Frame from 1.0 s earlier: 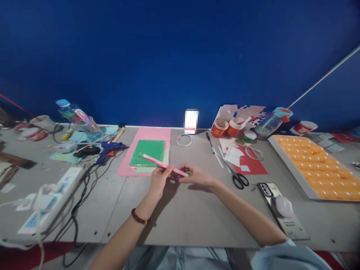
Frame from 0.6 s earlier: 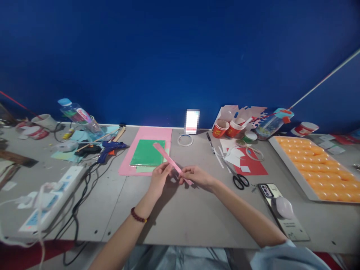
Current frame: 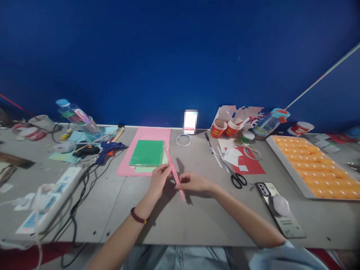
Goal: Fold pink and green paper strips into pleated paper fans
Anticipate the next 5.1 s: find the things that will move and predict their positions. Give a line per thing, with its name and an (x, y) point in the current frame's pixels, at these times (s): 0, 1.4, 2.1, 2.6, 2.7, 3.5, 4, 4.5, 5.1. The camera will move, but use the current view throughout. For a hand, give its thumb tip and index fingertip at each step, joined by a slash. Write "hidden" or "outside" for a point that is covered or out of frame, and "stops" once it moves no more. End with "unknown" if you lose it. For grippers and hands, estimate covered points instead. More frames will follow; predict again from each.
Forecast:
pink and green pleated paper fan: (174, 173) (183, 186) (182, 186) (181, 187) (181, 187) (179, 190) (183, 185) (184, 184) (187, 175)
left hand: (172, 167)/(173, 168) (188, 171)/(193, 178) (187, 171)/(189, 178) (189, 172)/(191, 180) (189, 172)/(191, 181) (189, 172)/(193, 178) (190, 173)/(193, 175) (189, 174)/(190, 177) (191, 178)/(186, 176)
right hand: (176, 188)/(181, 190) (193, 162)/(192, 168) (192, 163)/(197, 164) (195, 163)/(197, 165) (195, 163)/(197, 165) (193, 164)/(196, 166) (196, 160)/(197, 162) (191, 167)/(190, 157) (195, 162)/(197, 159)

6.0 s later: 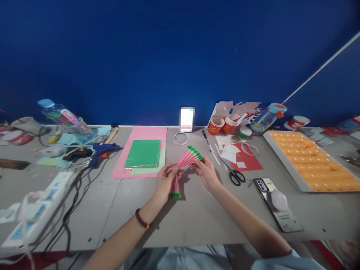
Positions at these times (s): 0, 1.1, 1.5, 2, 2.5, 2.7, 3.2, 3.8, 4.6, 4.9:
pink and green pleated paper fan: (178, 167) (178, 182) (181, 177) (184, 178) (185, 180) (186, 180) (184, 172) (174, 166) (175, 170) (180, 174)
left hand: (179, 168)/(175, 166) (185, 174)/(182, 173) (183, 173)/(183, 171) (184, 174)/(181, 171) (184, 172)/(183, 173) (185, 173)/(182, 174) (179, 168)/(177, 166) (176, 166)/(173, 160) (174, 166)/(173, 160) (179, 169)/(180, 171)
right hand: (196, 159)/(196, 158) (187, 174)/(183, 173) (187, 170)/(186, 172) (186, 170)/(186, 170) (187, 172)/(184, 172) (187, 171)/(184, 171) (188, 169)/(186, 165) (191, 163)/(191, 155) (184, 181)/(175, 170) (186, 177)/(179, 175)

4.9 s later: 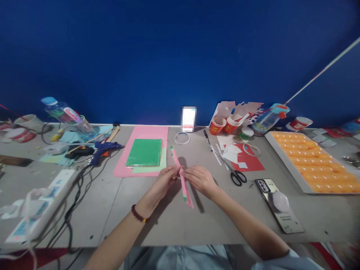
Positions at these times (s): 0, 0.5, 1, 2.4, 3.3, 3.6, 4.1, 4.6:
pink and green pleated paper fan: (181, 173) (178, 179) (184, 165) (179, 166) (178, 165) (184, 164) (185, 162) (180, 164)
left hand: (180, 168)/(182, 170) (180, 169)/(178, 166) (181, 167)/(180, 165) (180, 167)/(172, 180) unknown
right hand: (188, 177)/(181, 174) (185, 184)/(177, 182) (185, 173)/(185, 174) (184, 175)/(181, 184) (184, 173)/(181, 181) (186, 172)/(187, 178) (190, 168)/(190, 176) (189, 167)/(192, 177)

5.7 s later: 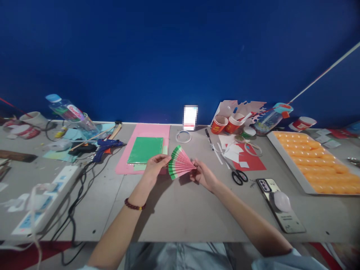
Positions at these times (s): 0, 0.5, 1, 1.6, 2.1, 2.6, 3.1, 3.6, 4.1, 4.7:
pink and green pleated paper fan: (181, 164) (184, 161) (187, 172) (184, 176) (184, 177) (181, 182) (184, 173) (185, 173) (185, 175) (185, 177)
left hand: (171, 158)/(169, 158) (172, 159)/(170, 158) (176, 161)/(173, 150) (183, 170)/(184, 167) (184, 170)/(181, 172) (175, 160)/(174, 166) (172, 157)/(171, 160) (181, 165)/(180, 164) stops
right hand: (194, 160)/(193, 168) (192, 163)/(190, 162) (188, 176)/(181, 175) (184, 183)/(179, 185) (183, 175)/(180, 185) (180, 181)/(178, 189) (181, 177)/(180, 177) (184, 172)/(184, 174) (187, 174)/(184, 178) (186, 177)/(185, 180)

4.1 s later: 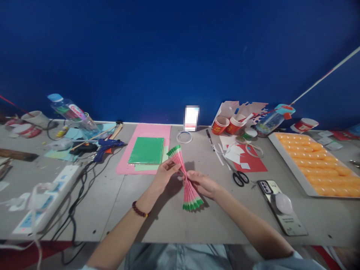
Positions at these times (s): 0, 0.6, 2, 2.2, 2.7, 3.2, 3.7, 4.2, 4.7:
pink and green pleated paper fan: (186, 175) (186, 178) (185, 175) (186, 176) (187, 174) (191, 168) (195, 174) (185, 172) (184, 170)
left hand: (181, 165)/(180, 163) (182, 166)/(179, 163) (179, 164)/(172, 157) (178, 165)/(173, 161) (179, 164)/(176, 168) (184, 173)/(184, 172) (181, 171)/(181, 166) (185, 168)/(184, 170) (185, 167)/(181, 170)
right hand: (188, 175)/(185, 179) (187, 178)/(186, 181) (185, 176)/(187, 179) (185, 176)/(187, 178) (190, 175)/(189, 180) (194, 168)/(194, 171) (196, 172)/(193, 176) (188, 171)/(187, 176) (186, 173)/(185, 171)

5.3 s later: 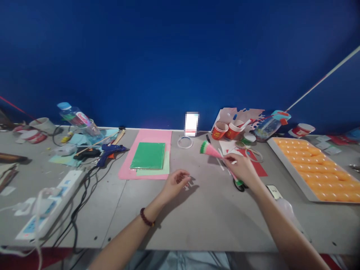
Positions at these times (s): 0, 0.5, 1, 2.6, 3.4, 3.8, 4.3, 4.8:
pink and green pleated paper fan: (223, 159) (238, 159) stops
pink paper sheet: hidden hidden hidden (158, 137) (177, 153) (194, 186) (194, 191) (194, 191)
green paper sheet: hidden hidden hidden hidden (179, 155) (194, 186) (194, 191) (204, 174)
left hand: (191, 177)/(190, 176) (188, 182)/(191, 180) (169, 172)/(167, 158) (167, 168)/(163, 156) unknown
right hand: (224, 160)/(224, 161) (241, 158)/(240, 159) (186, 158)/(184, 158) (165, 133)/(162, 134) (207, 139)/(207, 139) (212, 165)/(214, 163) (206, 175)/(210, 158) (218, 164)/(217, 161)

